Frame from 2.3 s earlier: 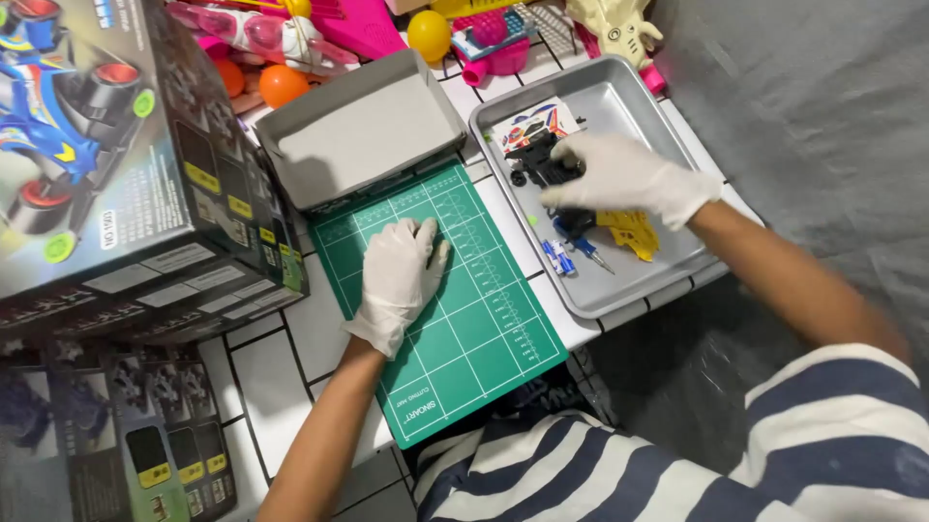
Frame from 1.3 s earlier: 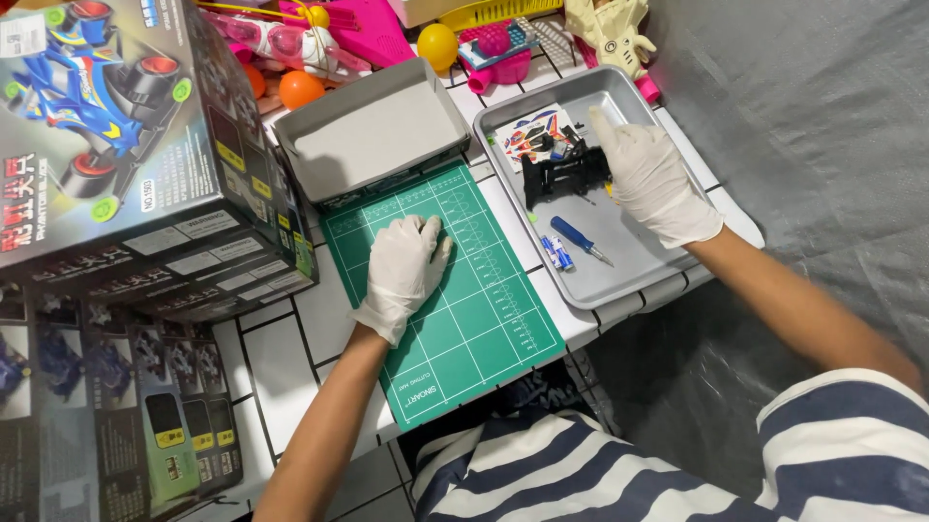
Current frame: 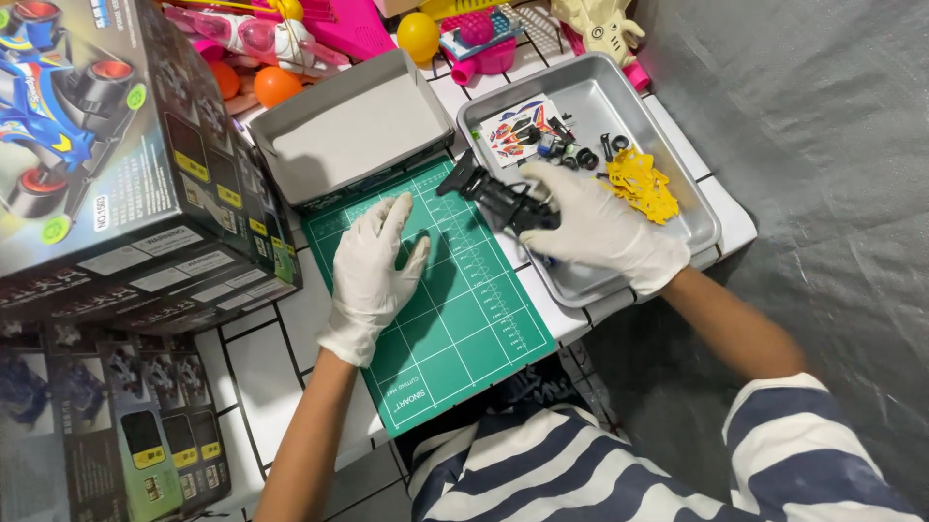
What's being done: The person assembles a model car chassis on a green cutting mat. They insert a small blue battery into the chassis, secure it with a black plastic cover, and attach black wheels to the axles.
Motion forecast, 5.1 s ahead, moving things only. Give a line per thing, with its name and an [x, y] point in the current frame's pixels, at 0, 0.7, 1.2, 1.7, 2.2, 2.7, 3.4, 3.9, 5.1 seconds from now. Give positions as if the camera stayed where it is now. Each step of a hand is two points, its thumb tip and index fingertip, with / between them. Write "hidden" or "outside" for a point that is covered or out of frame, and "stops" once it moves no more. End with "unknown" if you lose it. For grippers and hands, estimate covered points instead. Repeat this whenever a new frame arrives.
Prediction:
black model car chassis: [496, 197] [421, 258] [411, 271] [408, 273] [408, 272] [414, 268] [417, 267] [413, 267] [403, 258]
small silver motor with blue cap: [549, 146] [549, 146] [549, 146] [549, 146] [549, 146] [549, 146] [530, 154] [527, 155] [452, 274]
left hand: [420, 242]/[411, 198] [404, 285]/[428, 251] [387, 293]/[421, 265] [386, 286]/[421, 256] [389, 280]/[422, 256] [390, 286]/[423, 256] [395, 278]/[429, 259] [395, 276]/[427, 258] [421, 262]/[423, 238]
right hand: [522, 244]/[514, 173] [472, 238]/[465, 210] [583, 173]/[578, 156] [564, 159]/[537, 134] [586, 178]/[578, 173] [592, 153]/[571, 163] [532, 161]/[526, 154] [532, 164]/[533, 153] [473, 274]/[466, 266]

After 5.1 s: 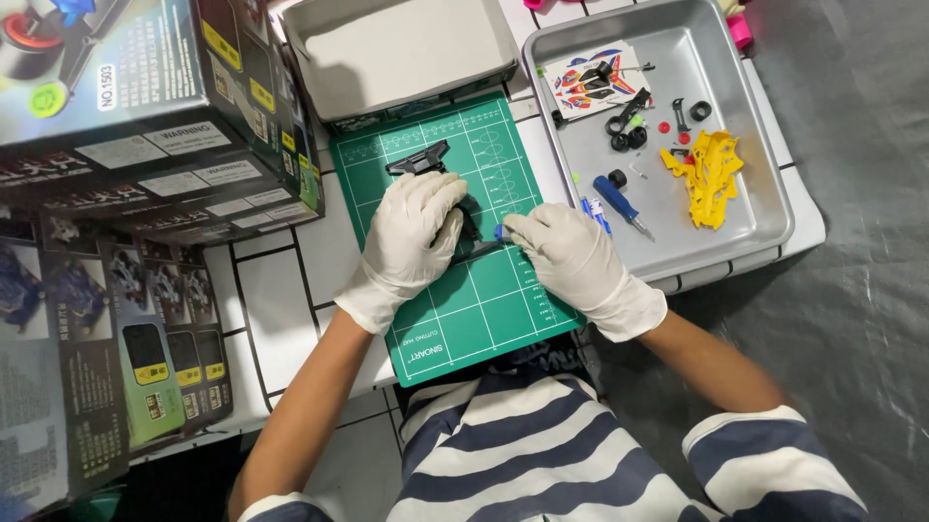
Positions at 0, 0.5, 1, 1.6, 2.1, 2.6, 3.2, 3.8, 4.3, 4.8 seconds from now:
small silver motor with blue cap: [502, 232] [505, 229] [517, 216] [582, 173] [538, 209] [504, 227] [512, 250] [509, 262] [503, 265] [499, 268]
left hand: [460, 210]/[468, 183] [479, 257]/[476, 249] [503, 266]/[507, 248] [507, 260]/[503, 241] [511, 252]/[515, 238] [500, 255]/[499, 245] [499, 267]/[489, 259] [511, 305]/[484, 283] [506, 308]/[481, 292] [491, 301]/[478, 301]
right hand: [515, 232]/[508, 222] [514, 261]/[509, 242] [526, 225]/[493, 203] [561, 186]/[564, 163] [518, 219]/[525, 200] [495, 231]/[509, 211] [512, 257]/[516, 229] [500, 273]/[511, 244] [484, 278]/[499, 249] [483, 280]/[491, 249]

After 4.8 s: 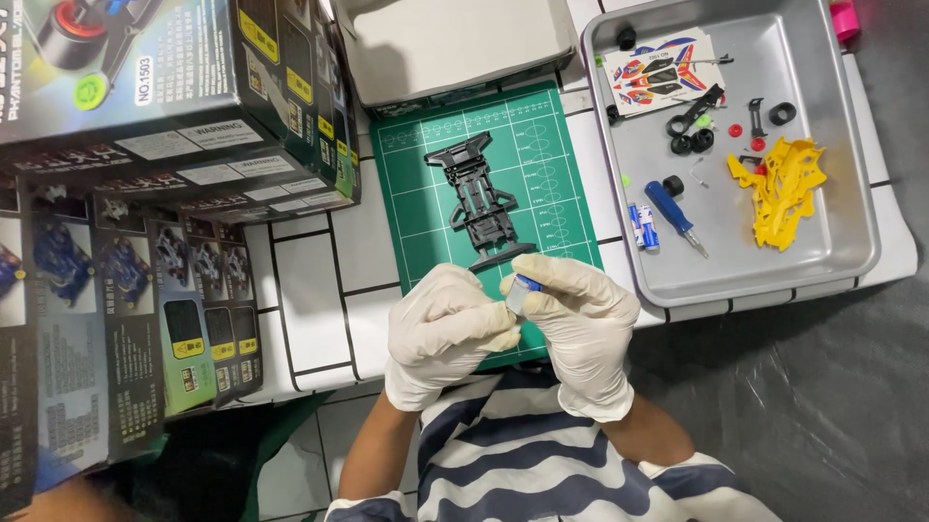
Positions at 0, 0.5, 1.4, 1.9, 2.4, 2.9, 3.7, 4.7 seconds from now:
small silver motor with blue cap: [523, 293] [520, 299] [503, 323] [483, 314] [498, 285] [506, 289] [504, 311] [715, 207]
left hand: [515, 315]/[501, 314] [506, 324]/[502, 312] [493, 337]/[494, 307] [488, 341]/[475, 316] [508, 318]/[485, 286] [521, 301]/[494, 274] [518, 325]/[495, 287] [489, 298]/[471, 250]
right hand: [509, 291]/[521, 257] [498, 296]/[512, 267] [484, 303]/[501, 285] [467, 290]/[472, 271] [490, 273]/[500, 236] [495, 285]/[493, 253] [480, 312]/[489, 293] [697, 212]/[715, 186]

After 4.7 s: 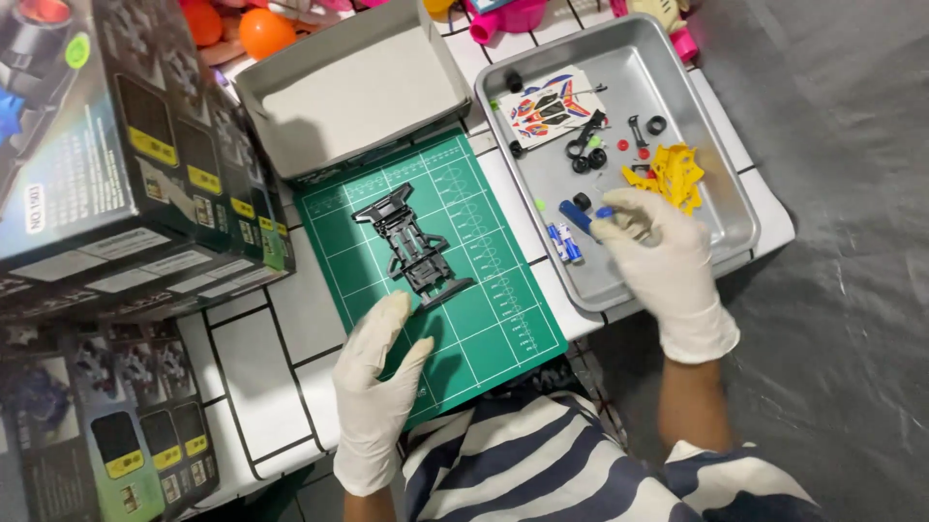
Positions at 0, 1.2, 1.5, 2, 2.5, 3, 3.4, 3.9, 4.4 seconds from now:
black model car chassis: [412, 246] [412, 246] [412, 246] [408, 247] [434, 254] [415, 275] [420, 283] [440, 301] [438, 297]
small silver motor with blue cap: [610, 219] [632, 223] stops
tiny metal contact clip: hidden hidden [466, 323] [472, 294] [492, 276] [474, 287] hidden hidden hidden
left hand: [429, 341]/[402, 300] [489, 312]/[478, 290] [466, 313]/[465, 299] [441, 281]/[441, 252] [427, 273]/[391, 241] [441, 318]/[361, 285] [459, 333]/[360, 270] [467, 347]/[387, 275] [465, 343]/[384, 274]
right hand: [595, 227]/[603, 202] [481, 311]/[477, 315] [472, 319]/[468, 315] [484, 294]/[483, 290] [505, 266]/[494, 267] [482, 286]/[456, 266] [412, 248]/[375, 218] [416, 275]/[362, 248] [419, 270]/[374, 244]

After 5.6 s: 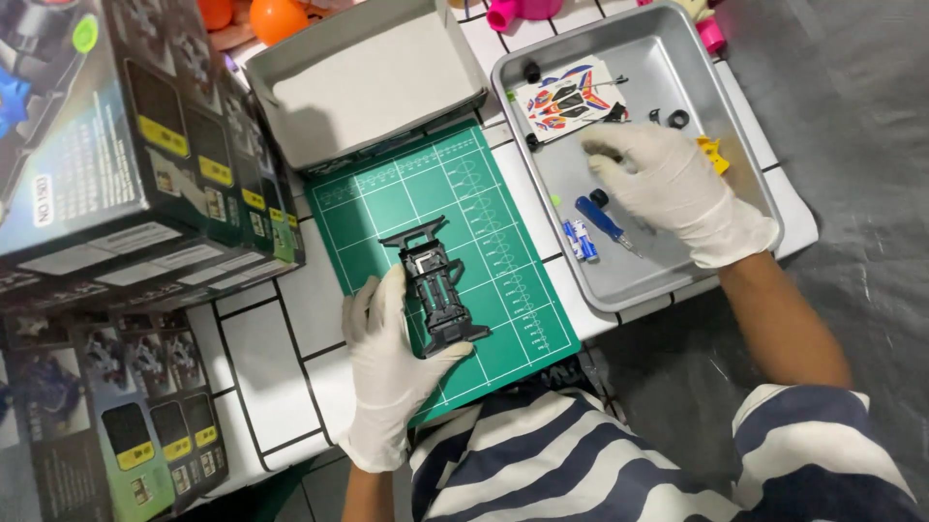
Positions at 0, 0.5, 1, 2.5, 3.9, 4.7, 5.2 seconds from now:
right hand: [595, 166]/[579, 141] [661, 110]/[631, 91] [647, 143]/[612, 116] [658, 126]/[638, 106] [428, 251]/[391, 224] [426, 254]/[395, 236] [431, 253]/[402, 244]

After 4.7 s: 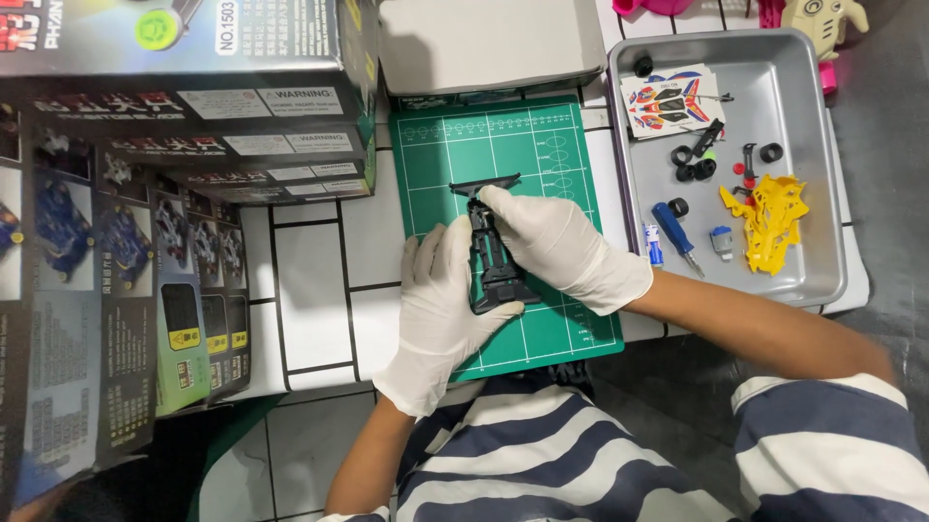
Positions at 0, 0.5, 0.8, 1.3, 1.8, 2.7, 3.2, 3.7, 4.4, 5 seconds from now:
right hand: [503, 219]/[480, 192] [504, 219]/[477, 203] [505, 213]/[484, 203] [503, 231]/[484, 216] [500, 229]/[485, 213] [508, 225]/[484, 196] [501, 226]/[473, 193] [510, 213]/[480, 193] [502, 229]/[474, 212] [504, 211]/[471, 204]

